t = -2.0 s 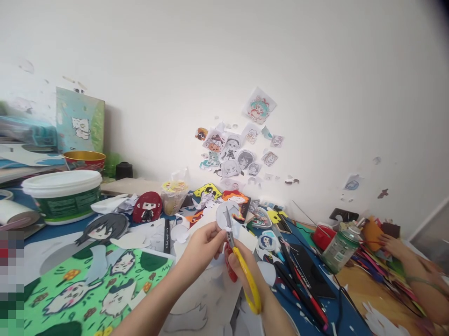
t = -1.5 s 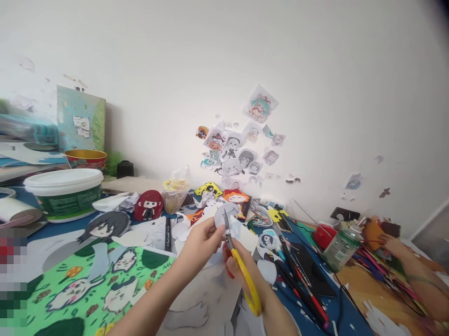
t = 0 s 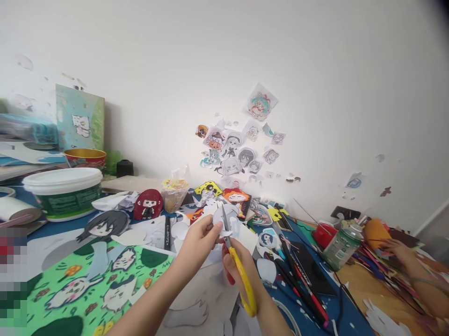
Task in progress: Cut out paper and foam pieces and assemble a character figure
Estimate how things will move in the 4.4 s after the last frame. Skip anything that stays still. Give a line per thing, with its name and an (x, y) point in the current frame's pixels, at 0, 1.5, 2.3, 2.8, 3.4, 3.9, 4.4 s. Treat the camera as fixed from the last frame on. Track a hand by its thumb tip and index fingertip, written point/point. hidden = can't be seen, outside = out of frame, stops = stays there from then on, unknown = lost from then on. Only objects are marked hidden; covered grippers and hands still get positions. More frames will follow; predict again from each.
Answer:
light blue and white hair-shaped cutout: (224, 220) (225, 229) (216, 214) (220, 217) (215, 217) (211, 214) (210, 213)
left hand: (224, 221)/(215, 233) (224, 223)/(215, 237) (215, 211)/(212, 219) (223, 217)/(222, 222) (218, 212)/(216, 220) (212, 209)/(210, 213) (210, 208)/(209, 214)
right hand: (225, 252)/(217, 248) (220, 258)/(219, 250) (219, 257)/(216, 240) (223, 249)/(219, 243) (219, 254)/(219, 238) stops

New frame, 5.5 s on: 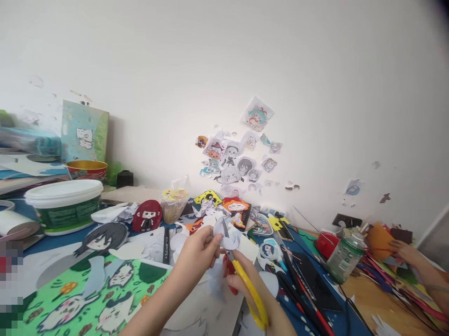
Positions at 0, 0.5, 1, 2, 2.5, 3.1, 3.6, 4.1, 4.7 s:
scissors with yellow and red handles: (236, 265) (236, 266) (237, 266) (236, 267) (237, 266) (236, 266) (236, 269) (237, 270) (253, 257)
light blue and white hair-shaped cutout: (226, 233) (227, 237) (228, 234) (232, 237) (235, 240) (235, 247) (236, 249) (235, 249) (223, 234)
left hand: (225, 235)/(214, 246) (227, 237)/(219, 251) (228, 235)/(221, 251) (227, 234)/(218, 250) (230, 237)/(221, 252) (226, 235)/(219, 252) (228, 236)/(219, 252) (230, 235)/(222, 251) (218, 228)/(214, 238)
right hand: (226, 276)/(219, 258) (229, 281)/(222, 268) (226, 273)/(224, 270) (223, 276)/(221, 259) (225, 277)/(221, 265) (224, 278)/(219, 267) (225, 276)/(219, 263) (221, 273)/(216, 260) (236, 249)/(241, 236)

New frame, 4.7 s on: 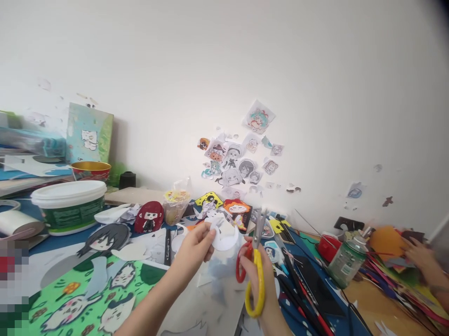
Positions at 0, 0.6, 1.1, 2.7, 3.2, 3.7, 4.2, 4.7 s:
light blue and white hair-shaped cutout: (224, 236) (237, 271) (233, 254) outside (225, 265) (231, 256) (238, 249) (235, 252)
left hand: (220, 230)/(216, 240) (239, 252)/(232, 265) (229, 245)/(227, 251) outside (224, 264)/(223, 269) (231, 262)/(228, 250) (232, 252)/(231, 247) (233, 252)/(232, 244)

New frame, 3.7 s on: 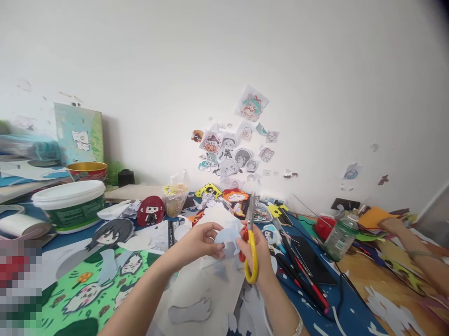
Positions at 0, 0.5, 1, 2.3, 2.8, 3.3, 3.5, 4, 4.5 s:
scissors with yellow and red handles: (250, 238) (253, 239) (249, 240) (263, 236) (263, 236) (255, 233) (256, 235) (259, 236) (255, 237)
light blue and white hair-shaped cutout: (229, 240) (234, 234) (231, 236) (237, 238) (236, 235) (227, 231) (231, 234) (230, 229) (228, 232)
left hand: (227, 245)/(226, 235) (228, 236)/(228, 232) (229, 237)/(228, 229) (230, 254)/(234, 225) (230, 234)/(232, 232) (223, 224)/(219, 223) (227, 230)/(225, 232) (235, 237)/(234, 238) (230, 235)/(225, 242)
right hand: (238, 237)/(241, 225) (241, 235)/(242, 227) (237, 238)/(237, 228) (247, 232)/(254, 220) (247, 231)/(254, 219) (240, 231)/(247, 220) (239, 232)/(247, 220) (243, 231)/(249, 222) (239, 234)/(247, 222)

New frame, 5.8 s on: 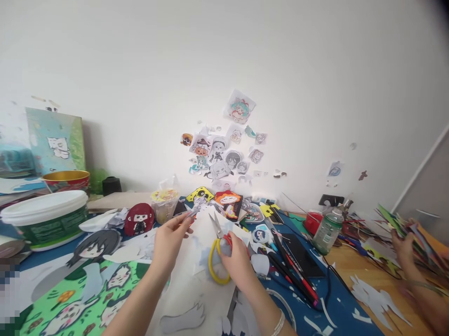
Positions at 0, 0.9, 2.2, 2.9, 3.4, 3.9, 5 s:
scissors with yellow and red handles: (220, 246) (225, 261) stops
light blue and white hair-shaped cutout: (194, 213) (227, 232) (249, 232) (304, 257) outside outside (184, 248)
left hand: (193, 217)/(193, 215) (220, 241)/(229, 237) (203, 237)/(204, 244) (218, 241)/(221, 237) outside outside (125, 260)/(122, 251)
right hand: (223, 251)/(228, 231) (229, 235)/(223, 231) (256, 224)/(252, 223) (316, 247)/(310, 242) unknown

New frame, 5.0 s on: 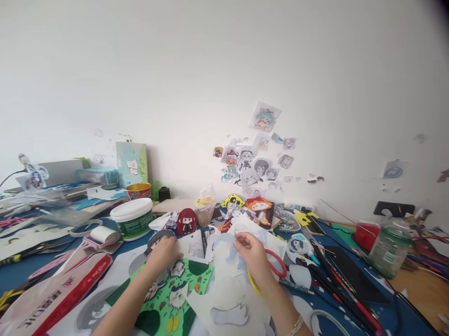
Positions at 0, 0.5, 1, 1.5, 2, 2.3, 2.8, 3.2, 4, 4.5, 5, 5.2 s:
light blue and white hair-shaped cutout: (226, 247) (220, 254) (225, 258) (225, 259) (226, 260) (226, 259) (227, 255) (224, 254) (228, 250) (226, 253) stops
left hand: (180, 253)/(177, 245) (211, 244)/(208, 255) (222, 248)/(222, 264) (223, 252)/(223, 269) (223, 253)/(223, 269) (208, 248)/(208, 258) (183, 252)/(183, 252) (218, 245)/(216, 251) (218, 246)/(214, 244) (220, 245)/(218, 249) (220, 245)/(218, 250) (217, 242)/(217, 249)
right hand: (234, 241)/(234, 239) (232, 248)/(230, 248) (231, 252)/(229, 253) (231, 249)/(229, 251) (229, 250)/(227, 249) (232, 248)/(230, 249) (234, 245)/(232, 247) (232, 247)/(231, 248) (236, 241)/(235, 242) stops

